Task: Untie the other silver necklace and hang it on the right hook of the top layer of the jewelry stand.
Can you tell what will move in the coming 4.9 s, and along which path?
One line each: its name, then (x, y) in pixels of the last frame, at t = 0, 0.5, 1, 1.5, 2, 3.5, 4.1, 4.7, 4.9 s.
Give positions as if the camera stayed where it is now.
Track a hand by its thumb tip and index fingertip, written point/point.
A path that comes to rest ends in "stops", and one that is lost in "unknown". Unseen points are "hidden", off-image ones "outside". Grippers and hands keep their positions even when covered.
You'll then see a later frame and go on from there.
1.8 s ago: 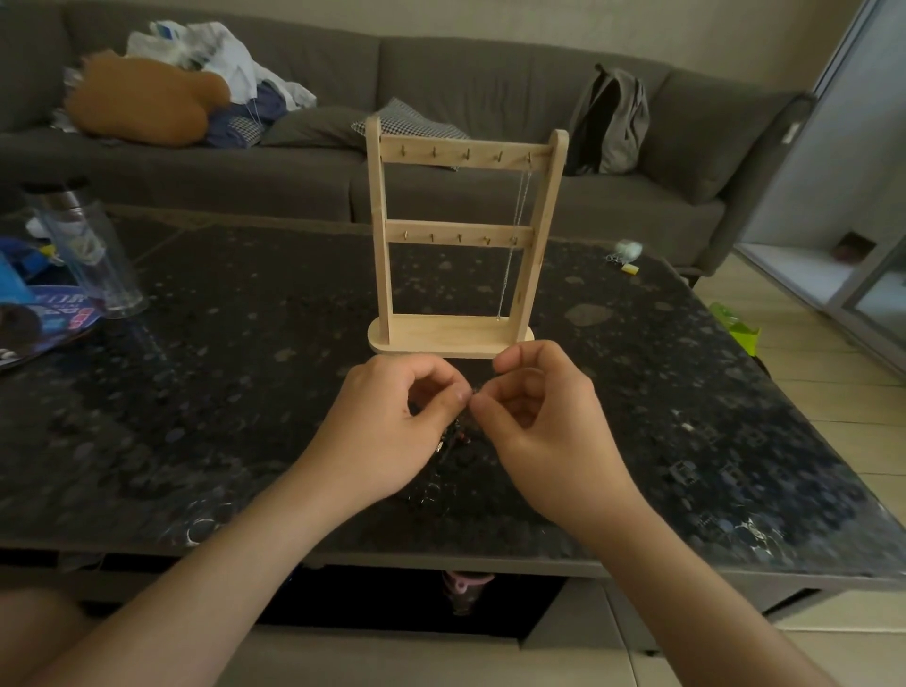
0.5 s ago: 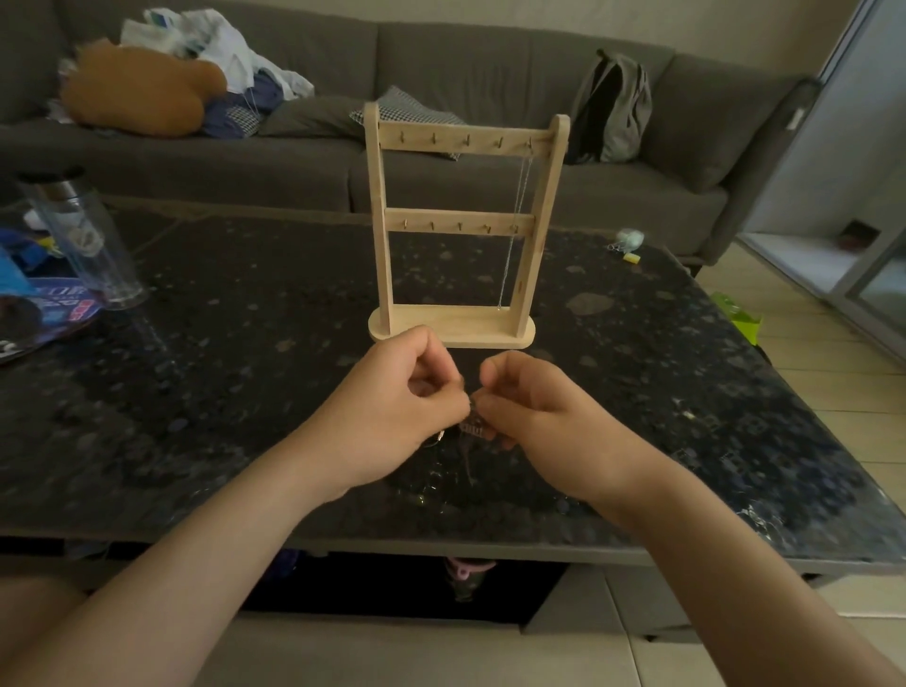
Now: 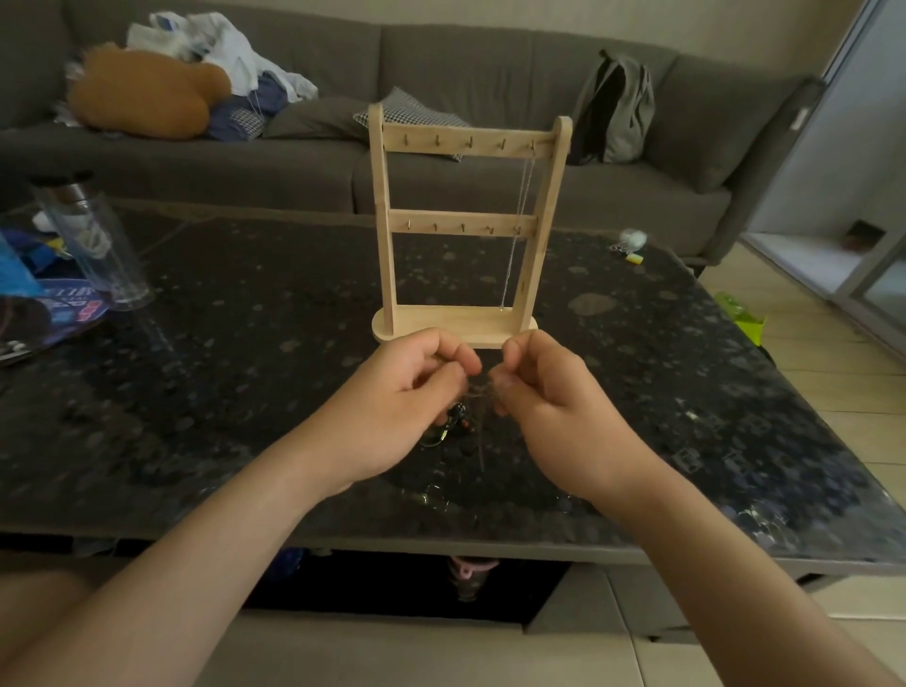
silver necklace with letter pendant: (477, 402) (473, 398) (481, 386) (479, 383) (467, 407) (484, 365) (491, 357) (478, 366) (479, 364)
left hand: (457, 372)/(479, 377) (452, 366)/(460, 380) (471, 358)/(470, 368) (449, 374)/(423, 375) (450, 358)/(430, 347) (434, 325)/(482, 402) (426, 347)/(468, 355) (472, 367)/(471, 365) (461, 368)/(453, 368)
right hand: (502, 375)/(502, 382) (490, 389)/(496, 379) (500, 375)/(495, 377) (512, 372)/(501, 374) (492, 406)/(467, 418) (481, 382)/(484, 382) (497, 357)/(484, 370) (502, 364)/(479, 377) (513, 357)/(495, 368)

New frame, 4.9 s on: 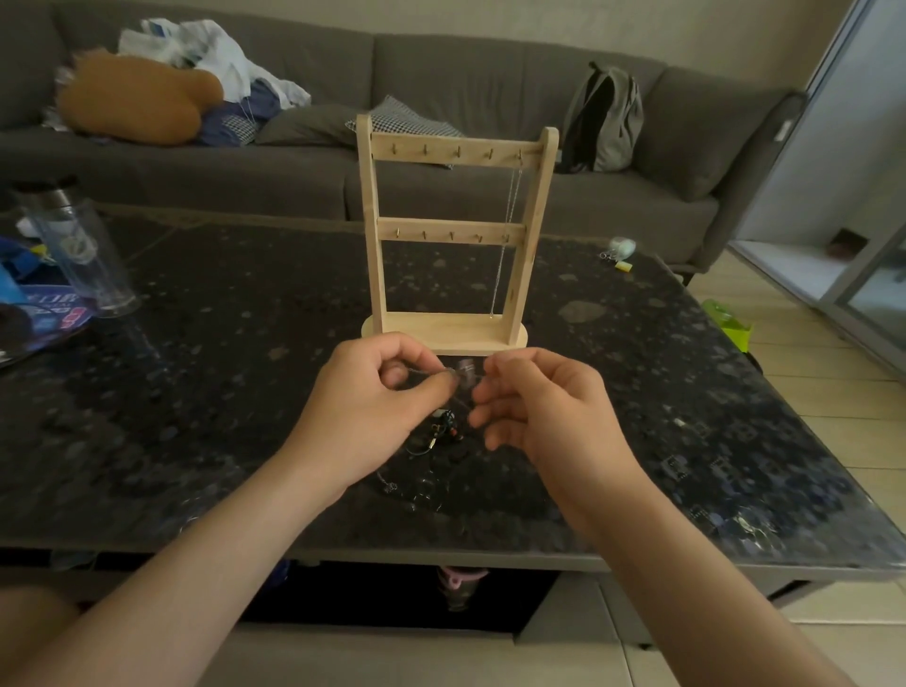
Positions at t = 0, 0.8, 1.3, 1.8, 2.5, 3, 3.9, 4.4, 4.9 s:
silver necklace with letter pendant: (466, 373) (462, 376) (471, 369) (462, 376) (464, 364) (454, 377) (457, 386) (452, 396) (468, 393)
left hand: (447, 376)/(440, 376) (457, 383)/(449, 363) (462, 388)/(445, 384) (446, 351)/(455, 343) (444, 362)/(458, 351) (441, 369)/(447, 315) (423, 369)/(443, 369) (431, 377)/(452, 402) (450, 369)/(471, 398)
right hand: (499, 365)/(482, 377) (471, 384)/(459, 391) (496, 368)/(483, 378) (470, 388)/(458, 393) (474, 386)/(477, 387) (462, 392)/(461, 393) (474, 405)/(473, 400) (476, 390)/(472, 396) (485, 368)/(476, 386)

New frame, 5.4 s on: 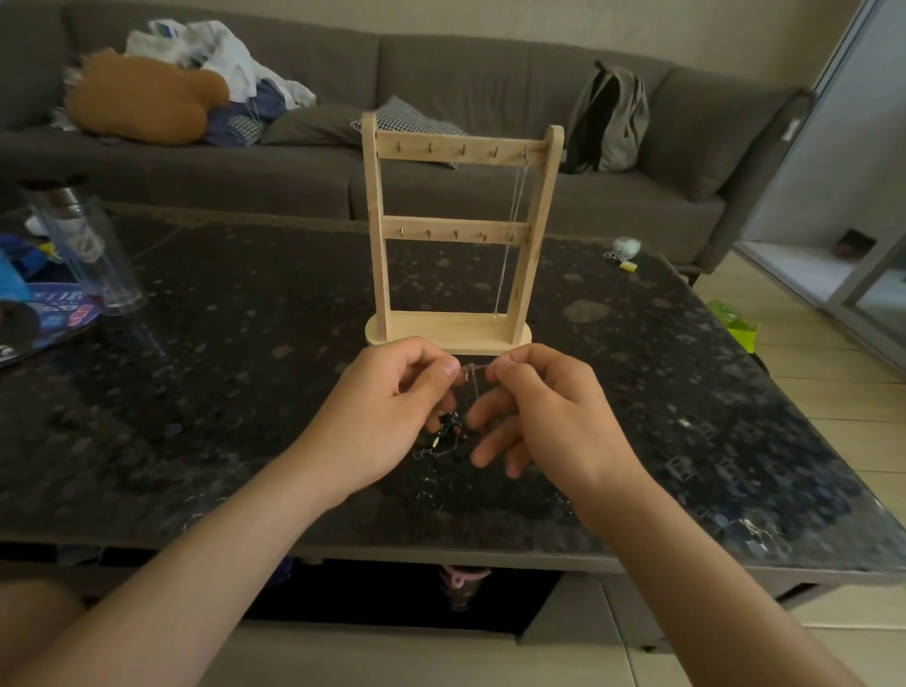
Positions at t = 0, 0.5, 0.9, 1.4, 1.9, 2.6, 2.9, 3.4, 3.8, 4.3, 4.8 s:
left hand: (447, 362)/(463, 380) (446, 371)/(477, 395) (457, 371)/(477, 376) (450, 362)/(476, 370) (447, 367)/(474, 385) (460, 374)/(476, 389) (460, 374)/(475, 388) (442, 363)/(471, 374) (434, 375)/(476, 383) (441, 373)/(478, 366) (452, 368)/(471, 331)
right hand: (499, 368)/(485, 386) (498, 372)/(474, 391) (497, 378)/(471, 393) (476, 386)/(466, 368) (492, 370)/(479, 367) (495, 392)/(489, 390) (477, 384)/(472, 381) (493, 375)/(490, 375) (498, 370)/(499, 367) (495, 361)/(488, 341) (503, 357)/(479, 362)

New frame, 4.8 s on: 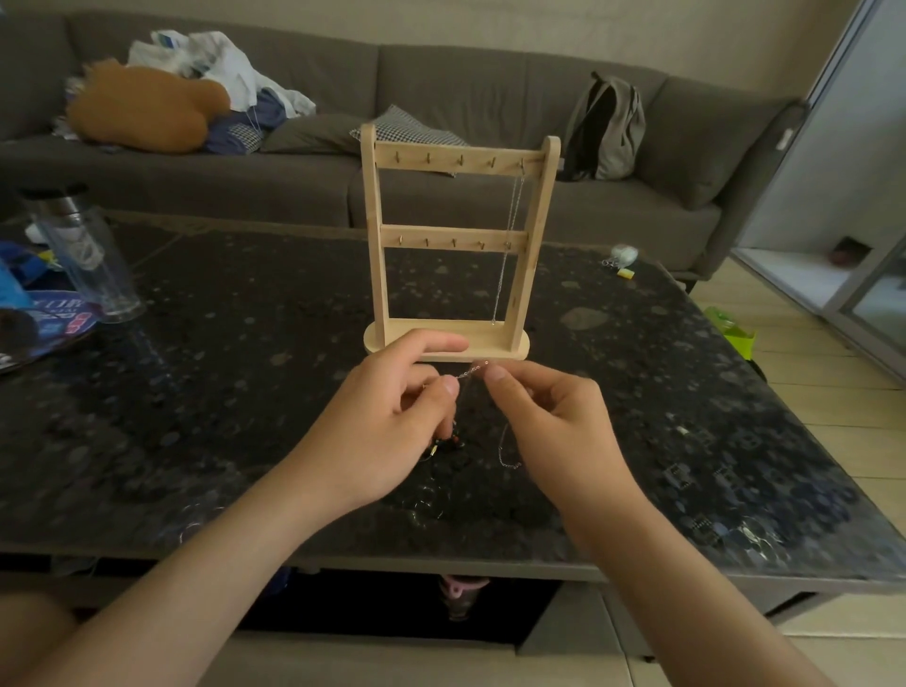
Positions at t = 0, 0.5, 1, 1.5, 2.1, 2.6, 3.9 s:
silver necklace with letter pendant: (471, 373) (473, 377) (464, 385) (455, 383) (454, 382) (465, 408) (451, 409)
left hand: (449, 376)/(468, 339) (463, 386)/(470, 391) (453, 381)/(468, 384) (434, 370)/(443, 397) (442, 392)/(426, 382) (460, 401)/(455, 403) (442, 379)/(445, 375)
right hand: (501, 366)/(477, 371) (483, 377)/(476, 383) (465, 391)/(460, 383) (473, 395)/(465, 398) (476, 395)/(468, 384) (480, 395)/(459, 403) (465, 402)/(453, 423)

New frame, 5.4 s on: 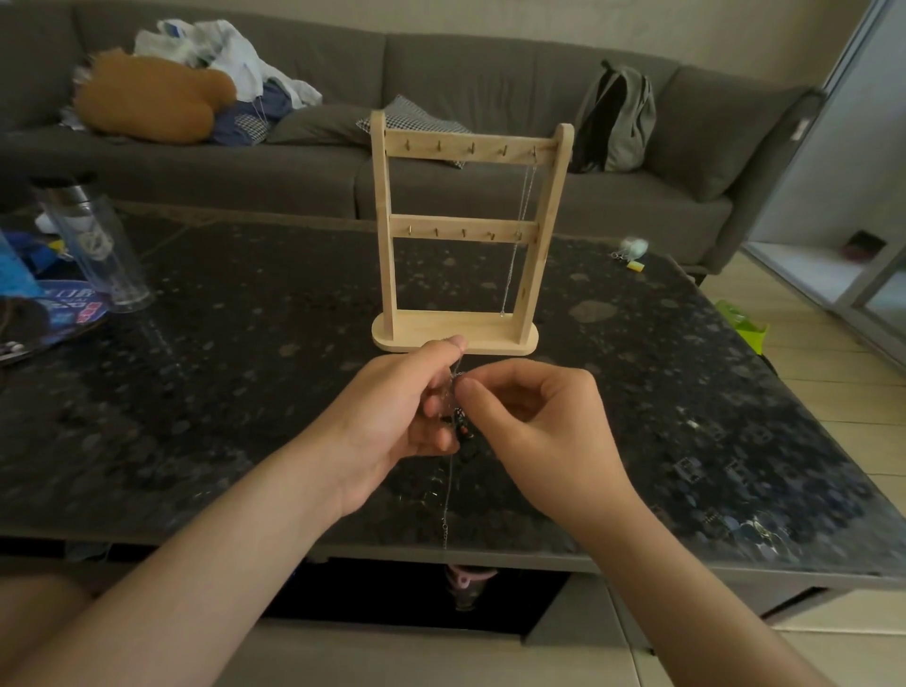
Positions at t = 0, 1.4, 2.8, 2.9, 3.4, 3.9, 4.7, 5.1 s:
silver necklace with letter pendant: (453, 411) (457, 430) (473, 377) (470, 391) (474, 377) (470, 398) (472, 391) (457, 374)
left hand: (463, 340)/(446, 399) (471, 349)/(516, 392) (441, 336)/(426, 342) (445, 334)/(447, 336) (409, 331)/(419, 345) (428, 352)/(463, 373) (448, 362)/(461, 395) (406, 353)/(407, 365)
right hand: (473, 386)/(459, 388) (454, 398)/(448, 400) (488, 392)/(476, 412) (475, 403)/(463, 422) (482, 385)/(472, 406) (478, 395)/(472, 382) (471, 405)/(470, 374) (488, 405)/(496, 374)

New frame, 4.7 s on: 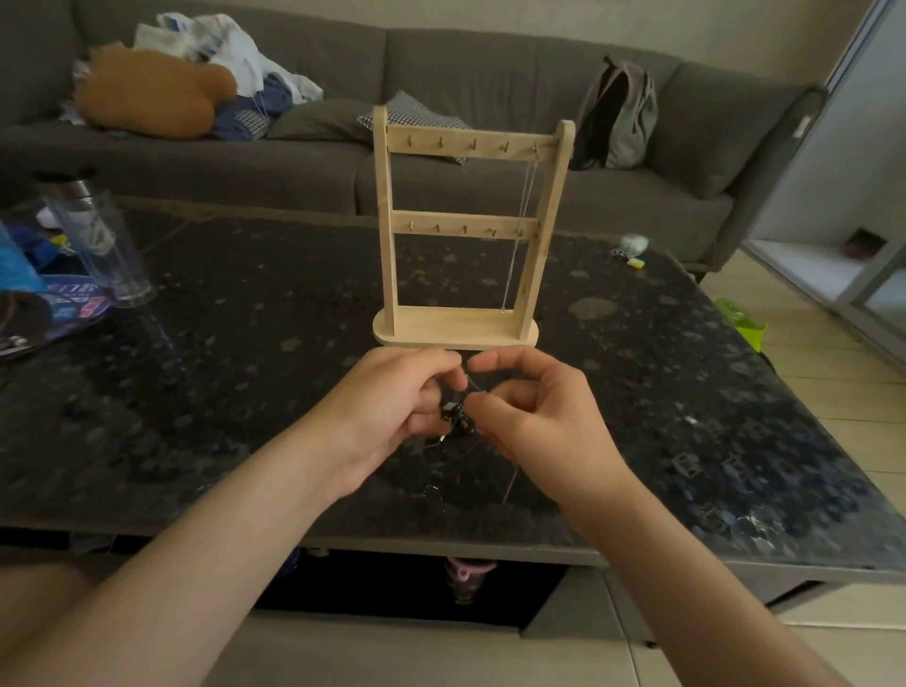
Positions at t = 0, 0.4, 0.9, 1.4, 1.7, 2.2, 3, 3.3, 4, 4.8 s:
silver necklace with letter pendant: (473, 385) (458, 369) (473, 376) (479, 455) (482, 456) (475, 452) (475, 478) (482, 491) stops
left hand: (449, 357)/(462, 390) (408, 348)/(409, 359) (421, 344)/(426, 360) (464, 364)/(472, 404) (468, 355)/(468, 411) (434, 337)/(459, 363) (454, 362)/(482, 367) (468, 375)/(498, 381) (475, 389)/(493, 381) (463, 374)/(479, 403)
right hand: (472, 399)/(471, 369) (489, 400)/(497, 369) (516, 384)/(511, 385) (499, 369)/(498, 372) (485, 368)/(488, 374) (496, 376)/(495, 385) (497, 366)/(478, 389) (498, 371)/(479, 387) (495, 375)/(476, 395) (486, 380)/(476, 379)

